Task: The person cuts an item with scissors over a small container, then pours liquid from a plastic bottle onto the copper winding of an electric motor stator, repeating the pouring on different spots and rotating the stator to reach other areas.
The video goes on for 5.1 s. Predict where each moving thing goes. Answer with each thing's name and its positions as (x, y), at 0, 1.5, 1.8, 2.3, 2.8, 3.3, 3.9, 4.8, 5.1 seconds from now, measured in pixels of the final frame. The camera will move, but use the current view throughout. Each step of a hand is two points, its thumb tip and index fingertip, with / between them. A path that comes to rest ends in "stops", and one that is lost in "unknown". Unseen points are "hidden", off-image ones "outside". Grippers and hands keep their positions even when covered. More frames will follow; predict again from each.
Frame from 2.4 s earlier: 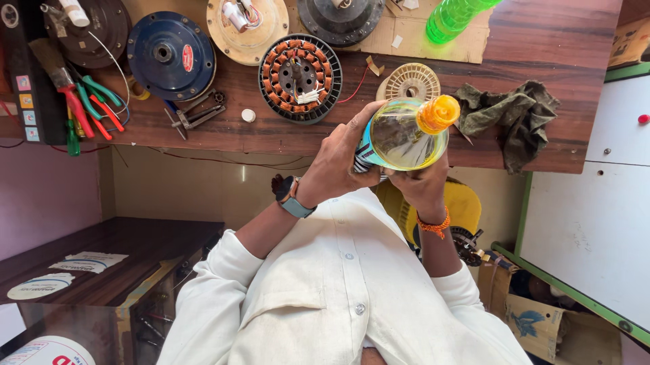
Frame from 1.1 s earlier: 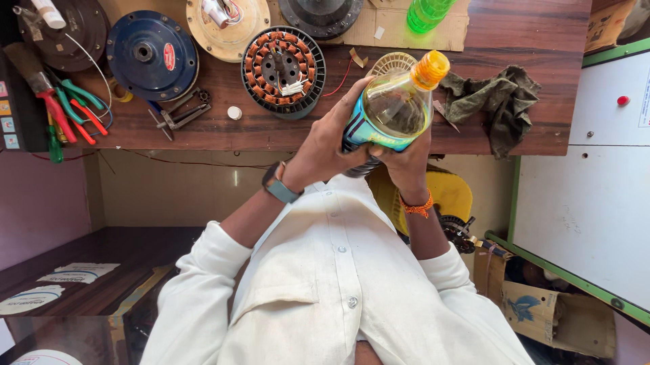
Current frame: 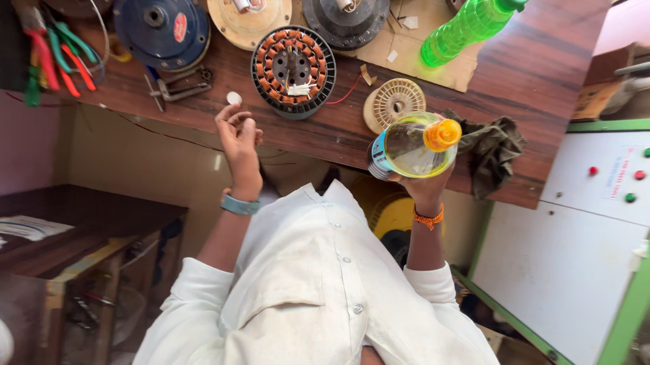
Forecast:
plastic bottle with blue label and orange neck: (411, 148) (383, 153) (389, 105) (373, 84) (369, 77) (374, 75) (380, 76) (380, 90) (374, 81)
left hand: (246, 121)/(242, 108) (265, 119)/(272, 118) (259, 124)/(264, 123) (232, 126)/(238, 125) (226, 124)/(233, 123) (221, 123)/(228, 122) (214, 123)/(220, 121) (251, 119)/(257, 118) (259, 121)/(265, 120)
right hand: (387, 177)/(436, 122) (370, 170)/(396, 119) (387, 134)/(390, 73) (380, 110)/(362, 53) (377, 106)/(355, 47) (383, 101)/(357, 46) (393, 105)/(363, 47) (385, 118)/(364, 60) (379, 112)/(355, 56)

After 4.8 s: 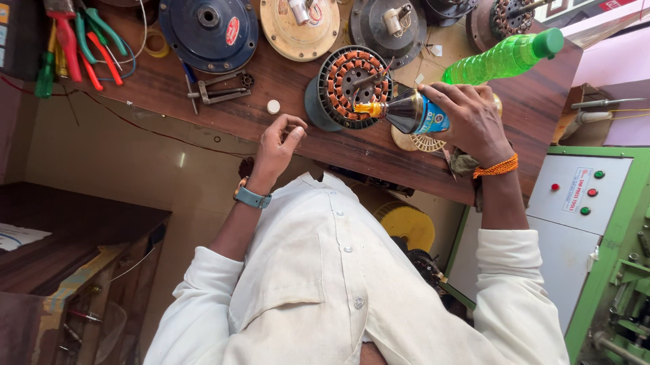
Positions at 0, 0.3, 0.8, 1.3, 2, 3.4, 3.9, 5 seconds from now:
plastic bottle with blue label and orange neck: (431, 113) (427, 105) (425, 109) (427, 104) (429, 110) (449, 85) (425, 51) (450, 92)
motor stator with copper windings and black slotted rim: (354, 87) (354, 87) (354, 87) (354, 87) (354, 86) (361, 115) stops
blue-grey plastic spool stand: (317, 105) (317, 105) (317, 105) (317, 105) (324, 114) (321, 125) stops
left hand: (301, 129)/(304, 128) (307, 132)/(311, 130) (314, 125)/(317, 124) (315, 131)/(318, 129) (309, 90)/(315, 88) (292, 134)/(295, 120) (300, 168)/(297, 150) (299, 141)/(301, 128)
right hand: (429, 137)/(422, 85) (425, 131)/(416, 81) (425, 134)/(412, 84) (424, 129)/(414, 80) (422, 136)/(418, 86) (442, 108)/(446, 58) (433, 79)/(401, 43) (454, 119)/(434, 74)

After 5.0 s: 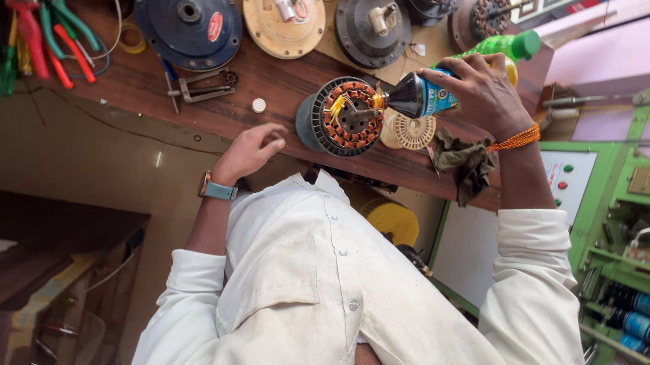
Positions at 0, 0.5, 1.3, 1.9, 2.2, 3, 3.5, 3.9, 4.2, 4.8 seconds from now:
plastic bottle with blue label and orange neck: (437, 92) (434, 130) (437, 138) (435, 147) (435, 152) (448, 134) (443, 116) (430, 109) (425, 104) (413, 87)
motor stator with copper windings and black slotted rim: (347, 116) (344, 118) (354, 116) (357, 112) (361, 108) (365, 100) (354, 106) (344, 106) (338, 107) (326, 103)
blue-grey plastic spool stand: (306, 122) (303, 120) (315, 128) (317, 101) (321, 99) (326, 86) (314, 99) (309, 130) (297, 127) (291, 127)
left hand: (287, 141)/(288, 127) (347, 65)/(342, 76) (320, 80)/(331, 96) (321, 101)/(330, 103) (323, 91)/(328, 92) (329, 89)/(335, 81) (319, 95)/(323, 79) (316, 72)/(323, 56) (324, 63)/(335, 53) (287, 78)/(296, 76)
right hand: (440, 119)/(422, 74) (428, 156)/(425, 102) (431, 165)/(435, 111) (424, 174)/(435, 119) (423, 180)/(441, 125) (436, 163)/(452, 106) (436, 145)/(441, 88) (428, 139)/(428, 82) (417, 133)/(424, 78) (414, 116)/(408, 58)

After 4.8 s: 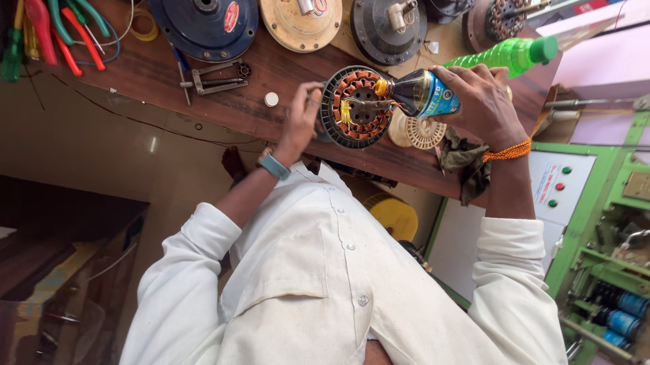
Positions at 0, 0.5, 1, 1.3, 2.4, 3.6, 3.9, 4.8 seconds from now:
plastic bottle with blue label and orange neck: (437, 94) (422, 82) (416, 66) (426, 66) (441, 124) (413, 135) (422, 144) (458, 118)
blue-grey plastic spool stand: (321, 127) (324, 134) (317, 127) (316, 128) (322, 93) stops
left hand: (323, 82)/(329, 79) (317, 79)/(324, 69) (319, 60)/(325, 55) (318, 59)/(323, 62) (335, 85)/(340, 74) (328, 101)/(337, 105) stops
right hand: (435, 121)/(435, 68) (425, 114)/(414, 55) (419, 98)/(403, 40) (429, 99)/(411, 40) (441, 151)/(434, 97) (408, 167)/(406, 107) (416, 172)/(417, 115) (452, 145)/(456, 93)

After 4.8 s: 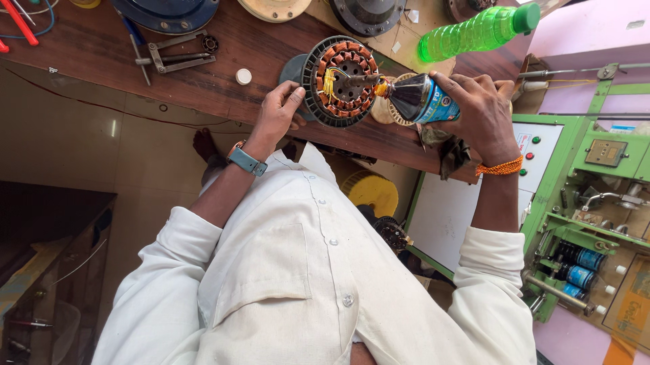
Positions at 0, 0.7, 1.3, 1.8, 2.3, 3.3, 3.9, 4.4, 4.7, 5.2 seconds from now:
plastic bottle with blue label and orange neck: (436, 99) (436, 61) (414, 38) (411, 32) (426, 50) (430, 109) (412, 143) (410, 150) (431, 137) (433, 101)
motor stator with copper windings and black slotted rim: (340, 81) (343, 80) (343, 78) (341, 79) (341, 79) (341, 79) (341, 79) (335, 83) (330, 78) (325, 72)
blue-grey plastic spool stand: (292, 75) (296, 75) (295, 77) (295, 84) (295, 84) (295, 84) (295, 84) (288, 90) (286, 80) (290, 92)
left hand: (306, 82)/(313, 88) (307, 81)/(314, 86) (305, 80)/(309, 81) (289, 78)/(297, 79) (288, 78)/(296, 80) (288, 69)/(297, 74) (330, 4)/(336, 10) (359, 36)/(353, 47) (309, 77)/(320, 93) (299, 53)/(309, 60)
right hand: (429, 127)/(433, 73) (434, 92)/(428, 31) (416, 78)/(407, 8) (415, 69)/outside (430, 83)/(423, 18) (422, 136)/(437, 80) (399, 169)/(420, 118) (394, 161)/(427, 124) (425, 150)/(440, 115) (410, 116)/(451, 74)

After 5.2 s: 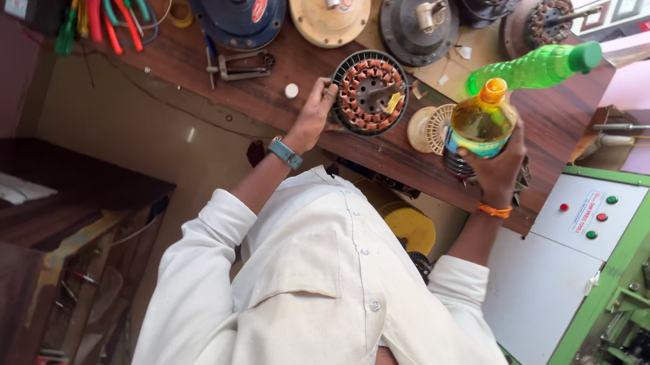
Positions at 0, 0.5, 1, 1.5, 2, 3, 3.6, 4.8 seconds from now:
plastic bottle with blue label and orange neck: (478, 130) (448, 63) (412, 42) (430, 38) (455, 58) (476, 98) (472, 93) (455, 56)
left hand: (339, 67)/(350, 76) (250, 122)/(254, 124) (227, 127)/(233, 128) (234, 119)/(239, 120) (256, 119)/(262, 121) (276, 118)/(281, 121) (273, 120)/(278, 122) (255, 124)/(262, 127)
right hand: (449, 142)/(503, 103) (443, 95)/(439, 30) (413, 78)/(388, 21) (434, 72)/(402, 12) (452, 94)/(439, 24) (461, 123)/(463, 63) (460, 119)/(457, 57) (447, 86)/(429, 18)

